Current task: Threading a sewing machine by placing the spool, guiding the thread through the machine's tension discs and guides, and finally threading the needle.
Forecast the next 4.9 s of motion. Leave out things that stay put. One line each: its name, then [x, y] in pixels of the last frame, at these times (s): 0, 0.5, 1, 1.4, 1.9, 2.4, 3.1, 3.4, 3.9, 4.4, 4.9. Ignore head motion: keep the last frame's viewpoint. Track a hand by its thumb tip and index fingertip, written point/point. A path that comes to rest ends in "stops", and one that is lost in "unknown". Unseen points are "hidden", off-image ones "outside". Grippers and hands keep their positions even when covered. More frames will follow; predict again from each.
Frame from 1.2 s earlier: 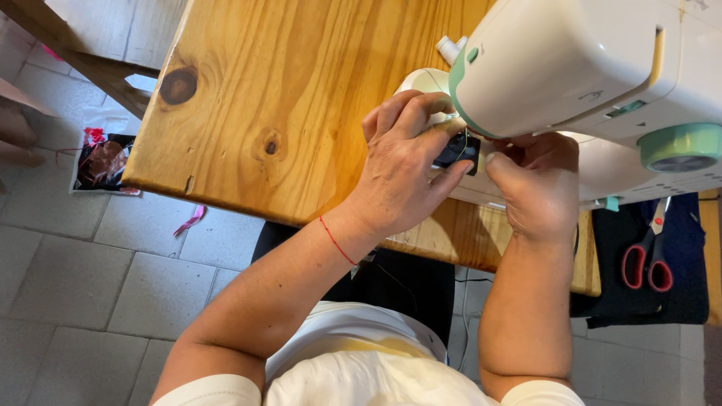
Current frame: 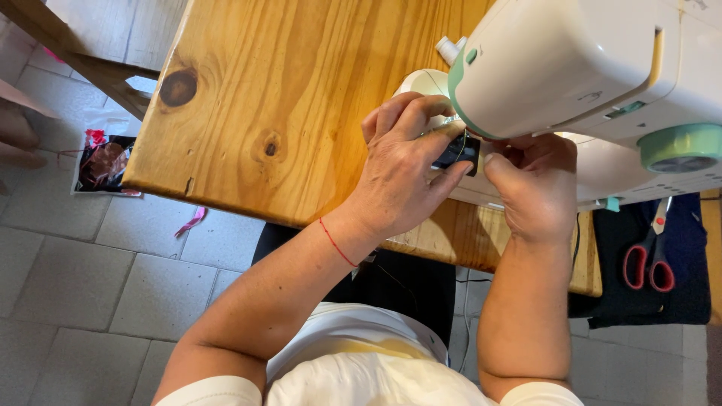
thin pale sewing thread: [464, 142] [464, 143] [465, 142] [465, 142] [465, 142] [464, 142] [463, 138] [473, 141] [468, 150] [467, 149] [479, 147]
left hand: [470, 160]/[463, 133] [471, 159]/[464, 133] [471, 161]/[463, 133] [470, 162]/[464, 131] [469, 163]/[464, 133] [471, 159]/[464, 134] [453, 132]/[460, 146] [460, 137]/[464, 148] [466, 140]/[468, 153] [466, 138]/[464, 155] [464, 139]/[461, 154]
right hand: [494, 159]/[492, 159] [493, 160]/[488, 156] [495, 158]/[495, 158] [495, 158]/[491, 156] [494, 157]/[491, 155] [493, 157]/[491, 156] [491, 170]/[475, 141] [484, 150]/[491, 135] [468, 150]/[479, 146] [471, 148]/[474, 145] [488, 150]/[495, 146]

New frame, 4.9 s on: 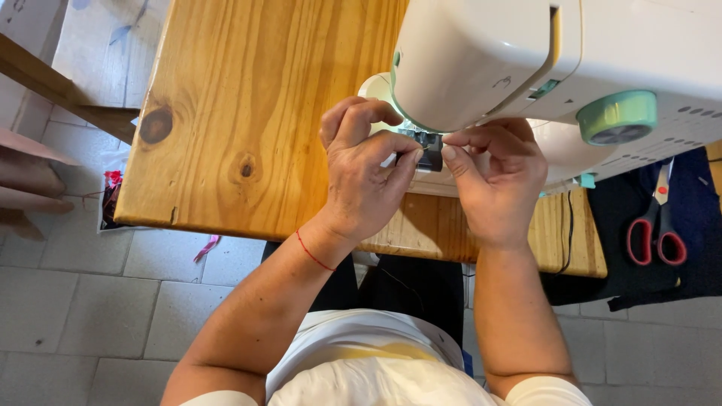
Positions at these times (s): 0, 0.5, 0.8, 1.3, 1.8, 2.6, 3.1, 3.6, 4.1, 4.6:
left hand: [415, 137]/[413, 153] [414, 135]/[415, 155] [414, 137]/[417, 155] [416, 136]/[415, 157] [415, 138]/[426, 151] [421, 146]/[417, 130] stops
right hand: [444, 145]/[449, 139] [429, 161]/[431, 148] [428, 163]/[429, 147] [427, 163]/[429, 146] [427, 161]/[430, 143] [441, 146]/[431, 125] [439, 145]/[428, 129] [437, 143]/[431, 136] [437, 143]/[435, 138] [450, 147]/[435, 141]

